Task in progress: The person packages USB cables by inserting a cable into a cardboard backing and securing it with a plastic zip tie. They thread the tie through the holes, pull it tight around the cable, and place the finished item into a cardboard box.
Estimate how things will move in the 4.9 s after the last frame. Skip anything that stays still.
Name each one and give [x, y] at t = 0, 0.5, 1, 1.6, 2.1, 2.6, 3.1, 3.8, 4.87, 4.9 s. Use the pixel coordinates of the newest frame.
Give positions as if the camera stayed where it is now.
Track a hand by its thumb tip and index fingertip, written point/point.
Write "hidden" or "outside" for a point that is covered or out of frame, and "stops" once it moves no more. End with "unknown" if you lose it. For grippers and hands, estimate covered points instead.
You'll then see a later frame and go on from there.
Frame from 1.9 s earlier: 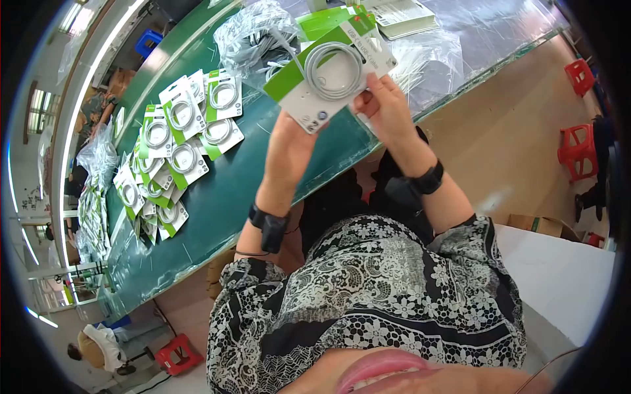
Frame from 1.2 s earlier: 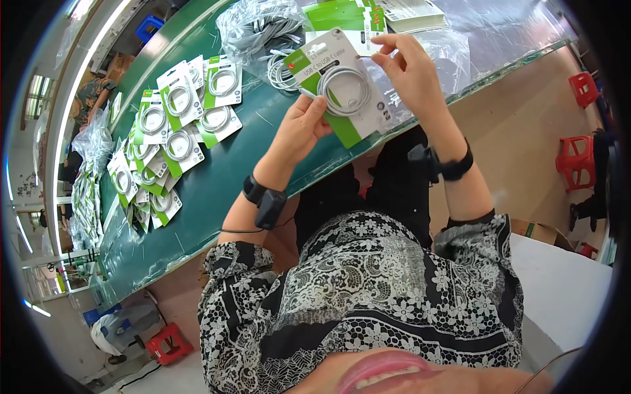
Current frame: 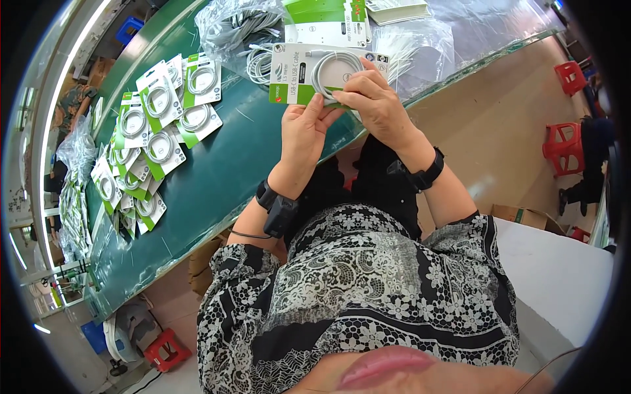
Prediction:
green and white backing card: [328, 76] [327, 83] [319, 110] [318, 111] [308, 89] [316, 95] [326, 104] [323, 95] [300, 99] [295, 97]
coiled white USB cable: [338, 76] [335, 83] [324, 110] [322, 111] [317, 85] [325, 90] [332, 100] [336, 89] [311, 94] [304, 93]
left hand: [314, 92]/[326, 86] [314, 124]/[309, 124] [321, 139]/[312, 137] [307, 143]/[299, 139] [301, 112]/[315, 98] [310, 115]/[319, 104] [322, 122]/[326, 107] [324, 114]/[326, 99] [302, 120]/[304, 105] [294, 120]/[296, 105]
right hand: [348, 101]/[339, 97] [345, 101]/[338, 96] [333, 130]/[331, 128] [336, 129]/[329, 124] [333, 103]/[329, 99] [338, 118]/[330, 110] [339, 123]/[328, 114] [349, 110]/[338, 107] [338, 118]/[324, 113] [334, 118]/[320, 115]

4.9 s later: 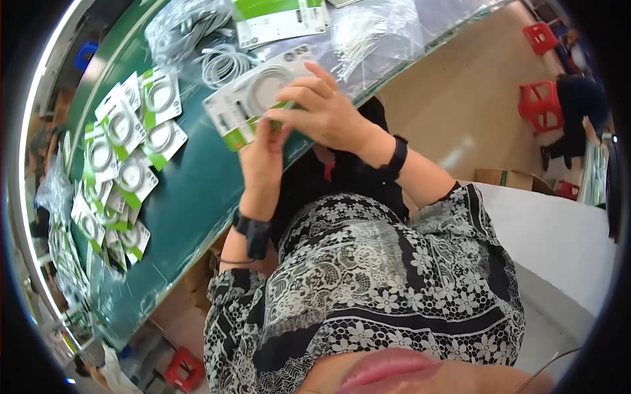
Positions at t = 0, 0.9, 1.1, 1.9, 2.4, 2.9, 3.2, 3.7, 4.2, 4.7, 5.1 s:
green and white backing card: [262, 97] [281, 87] [283, 83] [272, 65] [233, 72] [229, 71] [243, 71] [244, 71] [306, 57] [286, 66] [298, 76]
coiled white USB cable: [271, 91] [283, 84] [285, 81] [262, 63] hidden hidden hidden hidden [298, 59] [298, 60] [315, 71]
white zip tie: hidden hidden hidden [310, 104] [268, 104] [261, 105] [269, 106] [271, 104] [305, 107] [312, 101] [311, 97]
left hand: [264, 120]/[265, 103] [263, 110]/[269, 97] [267, 106]/[273, 94] [241, 95]/[256, 84] [239, 100]/[246, 96] [244, 104]/[245, 99] [254, 105]/[254, 104] [254, 106]/[254, 103] [270, 94]/[298, 81] [286, 93]/[291, 75] [294, 106]/[294, 89]
right hand: [305, 113]/[290, 112] [365, 67]/[377, 72] [375, 62]/[384, 68] [335, 102]/[335, 98] [299, 100]/[299, 94] [293, 102]/[292, 94] [298, 102]/[296, 96] [298, 100]/[296, 94] [318, 87]/[321, 74] [328, 101]/[319, 83] [315, 112]/[307, 91]

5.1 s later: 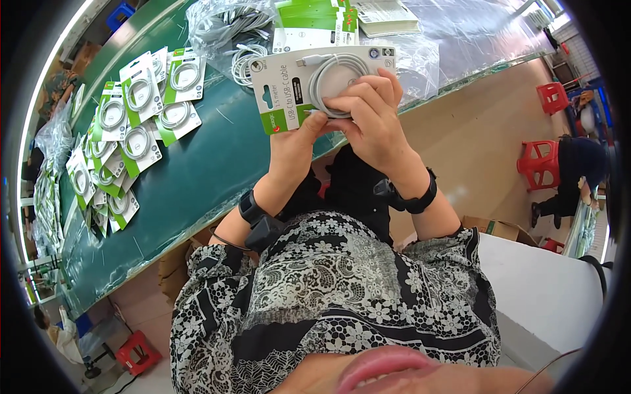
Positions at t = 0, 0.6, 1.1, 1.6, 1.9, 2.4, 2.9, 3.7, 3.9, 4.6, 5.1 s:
green and white backing card: [323, 87] [325, 65] [345, 109] [356, 125] [353, 119] [365, 132] [362, 139] [368, 144] [368, 147] [288, 51] [298, 52]
coiled white USB cable: [339, 85] [337, 63] hidden hidden hidden hidden hidden hidden hidden [304, 49] [307, 50]
white zip tie: [332, 107] [331, 102] hidden hidden hidden hidden hidden hidden hidden [319, 121] [313, 128]
left hand: [314, 113]/[316, 98] [315, 92]/[323, 77] [330, 111]/[331, 87] [334, 118]/[339, 89] [333, 120]/[330, 90] [341, 131]/[342, 108] [334, 130]/[335, 111] [334, 132]/[341, 112] [335, 132]/[344, 115] [282, 80]/[285, 65] [286, 85]/[292, 70]
right hand: [332, 122]/[330, 102] [345, 104]/[340, 101] [341, 128]/[334, 117] [346, 134]/[344, 116] [337, 121]/[342, 90] [335, 113]/[330, 96] [338, 120]/[329, 99] [350, 125]/[332, 105] [357, 139]/[341, 117] [344, 116]/[333, 100] [321, 111]/[312, 109]

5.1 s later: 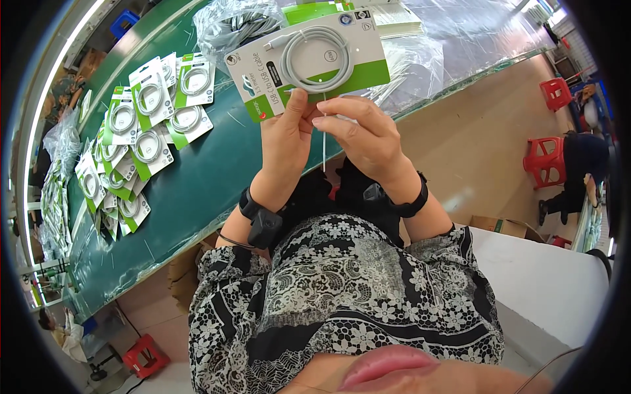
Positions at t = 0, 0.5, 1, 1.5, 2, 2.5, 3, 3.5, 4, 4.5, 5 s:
green and white backing card: [308, 61] [298, 63] [295, 68] [337, 108] [312, 72] [343, 86] [340, 85] [331, 87] [328, 65] [310, 71] [316, 70]
coiled white USB cable: [317, 59] [317, 59] [318, 62] [321, 65] [323, 68] [350, 82] [347, 81] [339, 85] [338, 66] [326, 76] [333, 72]
white zip tie: [324, 136] [335, 70] [326, 85] [327, 95] [327, 103] [349, 112] [346, 106] [337, 108] hidden hidden hidden
left hand: [297, 93]/[303, 79] [307, 92]/[296, 70] [307, 95]/[292, 73] [326, 115]/[320, 96] [305, 102]/[310, 86] [319, 111]/[331, 95] [325, 106]/[336, 94] [315, 109]/[319, 90] [334, 92]/[328, 74] [320, 81]/[313, 69] [327, 85]/[317, 72]
right hand: [332, 119]/[324, 118] [351, 87]/[349, 77] [343, 95]/[335, 84] [351, 100]/[351, 86] [397, 85]/[403, 72] [348, 103]/[355, 83] [352, 106]/[353, 86] [357, 93]/[358, 75] [354, 71]/[395, 43] [339, 85]/[378, 44] [344, 70]/[361, 54]

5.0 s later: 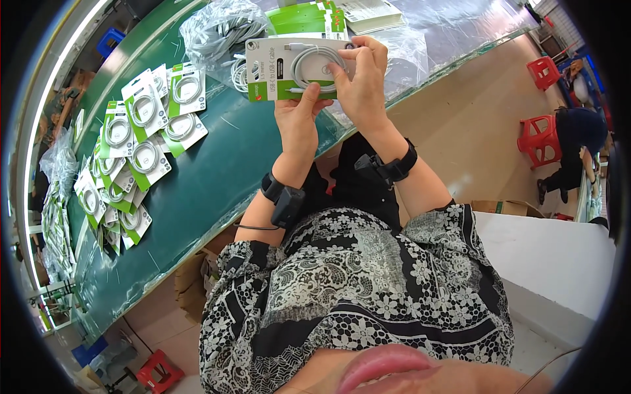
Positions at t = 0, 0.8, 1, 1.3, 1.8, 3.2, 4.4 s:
green and white backing card: [302, 69] [304, 64] [298, 65] [300, 61] [323, 76] [302, 64] [301, 76]
coiled white USB cable: [318, 69] [317, 71] [316, 72] [316, 70] [328, 88] [318, 80] [313, 85]
left hand: [314, 83]/[303, 71] [316, 88]/[309, 73] [315, 87]/[311, 74] [313, 84]/[309, 72] [332, 98]/[320, 80] [319, 93]/[317, 82] [322, 102]/[313, 88]
right hand: [329, 66]/[344, 49] [332, 69]/[343, 56] [331, 72]/[339, 54] [331, 75]/[340, 57] [322, 77]/[312, 73] [324, 88]/[328, 72] [331, 77]/[333, 78]

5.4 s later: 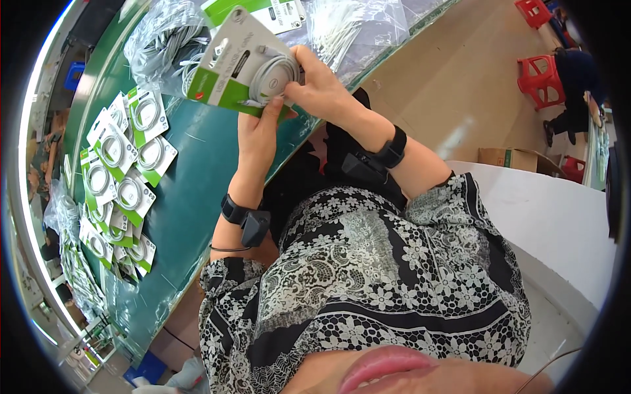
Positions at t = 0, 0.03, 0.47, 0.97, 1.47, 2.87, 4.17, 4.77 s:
green and white backing card: [247, 69] [251, 68] [239, 77] [226, 76] [222, 82] [209, 75] [188, 141] [169, 170]
coiled white USB cable: [274, 80] [275, 80] [248, 83] [235, 82] [219, 89] hidden [194, 142] [177, 169]
white zip tie: hidden hidden [344, 38] [333, 43] [269, 81] hidden hidden hidden
left hand: [274, 95]/[277, 82] [273, 96]/[276, 83] [253, 98]/[254, 86] [243, 97]/[242, 83] [221, 94]/[234, 87] [214, 97]/[226, 93] [204, 163]/[193, 136] [186, 190]/[174, 164]
right hand: [284, 88]/[282, 65] [283, 89]/[282, 66] [343, 34]/[345, 28] [341, 34]/[340, 31] [300, 74]/[299, 72] unknown

